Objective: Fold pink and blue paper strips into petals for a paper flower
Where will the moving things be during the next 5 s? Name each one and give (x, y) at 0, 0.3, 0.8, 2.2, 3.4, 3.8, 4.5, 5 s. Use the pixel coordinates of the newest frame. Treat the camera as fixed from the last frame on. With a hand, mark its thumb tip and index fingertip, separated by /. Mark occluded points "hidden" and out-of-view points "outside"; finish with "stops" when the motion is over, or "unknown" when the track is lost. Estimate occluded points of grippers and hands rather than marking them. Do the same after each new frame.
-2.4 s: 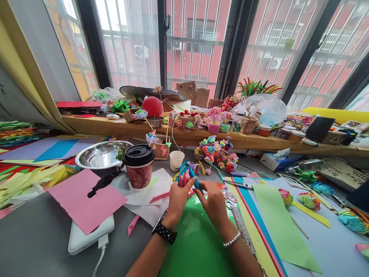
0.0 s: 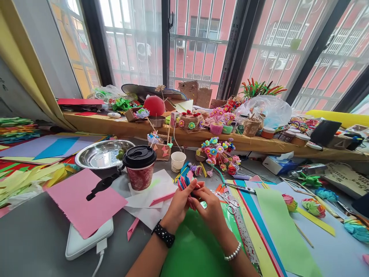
stack of folded pink and blue paper petals: (185, 185) (188, 188) (187, 185) (187, 185) (194, 189) (186, 185) (189, 180) (191, 183)
folded blue paper petals: hidden hidden hidden hidden (195, 179) (204, 182) (196, 179) (201, 193)
left hand: (198, 179)/(202, 183) (200, 181)/(205, 184) (199, 181)/(202, 186) (200, 184)/(204, 186) (202, 183)/(204, 179) (193, 177)/(194, 177) (202, 180)/(194, 192) (205, 187)/(196, 201)
right hand: (192, 197)/(188, 193) (195, 197)/(190, 199) (192, 201)/(189, 202) (192, 199)/(188, 196) (202, 190)/(195, 188) (208, 185)/(202, 184) (201, 192)/(196, 187) (200, 196)/(199, 200)

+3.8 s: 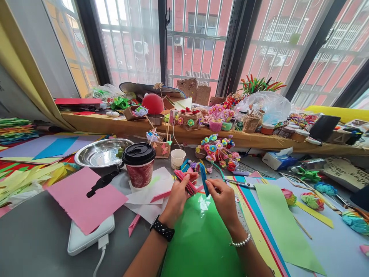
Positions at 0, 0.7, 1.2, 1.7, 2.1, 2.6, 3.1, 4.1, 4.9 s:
stack of folded pink and blue paper petals: (186, 182) (188, 177) (191, 180) (190, 182) (189, 187) (189, 188) (192, 186) (200, 187) (200, 188)
folded blue paper petals: (204, 179) (195, 176) (201, 190) (203, 192) (207, 187) (211, 182) (207, 188) (213, 186) (212, 188)
left hand: (193, 174)/(194, 174) (201, 177)/(194, 189) (205, 183)/(196, 198) (203, 181)/(198, 193) (198, 177)/(201, 178) (196, 176)/(201, 175) (201, 178)/(205, 170) (203, 184)/(209, 180) (202, 181)/(205, 181)
right hand: (208, 182)/(202, 181) (201, 189)/(196, 184) (200, 192)/(199, 197) (200, 193)/(197, 195) (206, 185)/(203, 183) (208, 181)/(207, 181) (192, 197)/(196, 193) (197, 192)/(201, 194) (199, 188)/(200, 194)

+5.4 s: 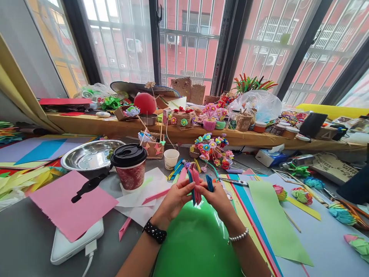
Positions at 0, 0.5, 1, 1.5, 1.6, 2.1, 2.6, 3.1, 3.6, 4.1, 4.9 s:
stack of folded pink and blue paper petals: (195, 185) (184, 184) (185, 184) (188, 184) (189, 185) (192, 187) (191, 184) (194, 183) (188, 179) (186, 179) (187, 186)
folded blue paper petals: (210, 184) (212, 183) (213, 181) (212, 182) (210, 183) (208, 184) (205, 187) (208, 185) (200, 191) (194, 195) (209, 184)
left hand: (196, 184)/(200, 180) (188, 177)/(188, 175) (183, 173)/(193, 173) (192, 180)/(193, 178) (193, 182)/(194, 178) (194, 183)/(194, 180) (191, 183)/(192, 180) (194, 181)/(198, 179) (197, 182)/(198, 181) (197, 181)/(197, 182) (190, 178)/(193, 178)
right hand: (195, 186)/(194, 194) (197, 184)/(194, 190) (197, 183)/(196, 190) (195, 186)/(196, 186) (193, 189)/(196, 190) (192, 188)/(195, 191) (191, 186)/(192, 189) (195, 184)/(196, 188) (199, 186)/(195, 187) (198, 189)/(194, 189) (194, 186)/(195, 194)

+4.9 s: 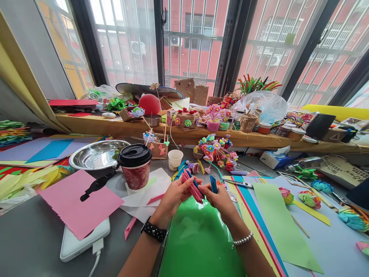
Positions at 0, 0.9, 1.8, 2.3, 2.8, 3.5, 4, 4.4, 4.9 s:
stack of folded pink and blue paper petals: (192, 187) (191, 187) (188, 183) (186, 181) (187, 177) (196, 182) (202, 185) stops
folded blue paper petals: (213, 185) (208, 189) (199, 195) (192, 198) (196, 195) (211, 188) (208, 194) (205, 191) (206, 190)
left hand: (195, 179)/(198, 179) (193, 176)/(195, 179) (191, 175)/(192, 183) (188, 173)/(189, 180) (195, 179)/(199, 183) unknown
right hand: (199, 187)/(199, 195) (193, 192)/(194, 201) (187, 199)/(192, 203) (195, 201)/(187, 191) (194, 195)/(188, 187) (210, 178)/(200, 174) (208, 179)/(193, 179) (209, 179)/(199, 185) (206, 183)/(205, 190)

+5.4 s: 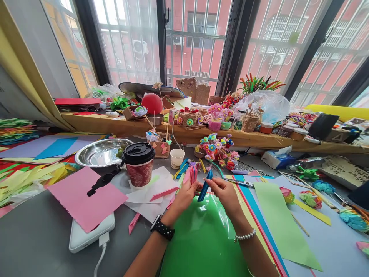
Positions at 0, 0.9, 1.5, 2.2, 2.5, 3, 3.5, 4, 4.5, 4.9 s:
stack of folded pink and blue paper petals: (193, 177) (199, 178) (200, 184) (201, 186) (201, 186) (199, 188) (199, 188) (197, 187) (201, 190) (202, 190)
left hand: (202, 178)/(202, 182) (203, 184)/(205, 182) (209, 187)/(212, 183) (209, 187)/(211, 181) (207, 185)/(212, 184) (205, 181)/(210, 181) (204, 180)/(211, 182) (204, 181)/(209, 189) (210, 194)/(207, 205) (211, 195)/(205, 205)
right hand: (207, 180)/(209, 191) (209, 179)/(207, 184) (208, 180)/(203, 185) (208, 180)/(204, 185) (205, 182)/(200, 184) (204, 184)/(197, 180) (204, 184)/(197, 180) (203, 185)/(195, 187) (205, 185)/(207, 198) (203, 186)/(198, 186)

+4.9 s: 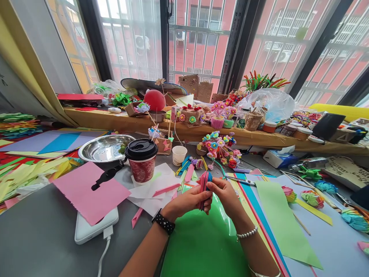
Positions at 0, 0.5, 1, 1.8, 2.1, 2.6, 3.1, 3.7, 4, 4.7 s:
stack of folded pink and blue paper petals: (205, 187) (208, 194) (213, 196) (214, 190) (213, 190) (212, 179) (209, 180) (201, 185) (197, 196) (197, 179)
folded blue paper petals: (209, 181) (215, 186) (218, 185) (221, 182) (220, 184) (218, 174) (215, 175) (204, 187) (202, 198) (198, 183)
left hand: (213, 192)/(208, 202) (218, 199)/(208, 210) (219, 196)/(216, 206) (219, 194)/(215, 204) (220, 198)/(212, 204) (215, 190)/(209, 201) (215, 189)/(211, 193) (205, 193)/(196, 199) (201, 203)/(192, 209) (201, 188)/(202, 176)
right hand: (206, 183)/(200, 183) (204, 186)/(197, 184) (210, 177)/(205, 189) (215, 173)/(210, 187) (214, 174)/(210, 186) (213, 176)/(204, 174) (213, 174)/(204, 172) (200, 194)/(200, 171) (199, 204)/(192, 189) (209, 182)/(205, 176)

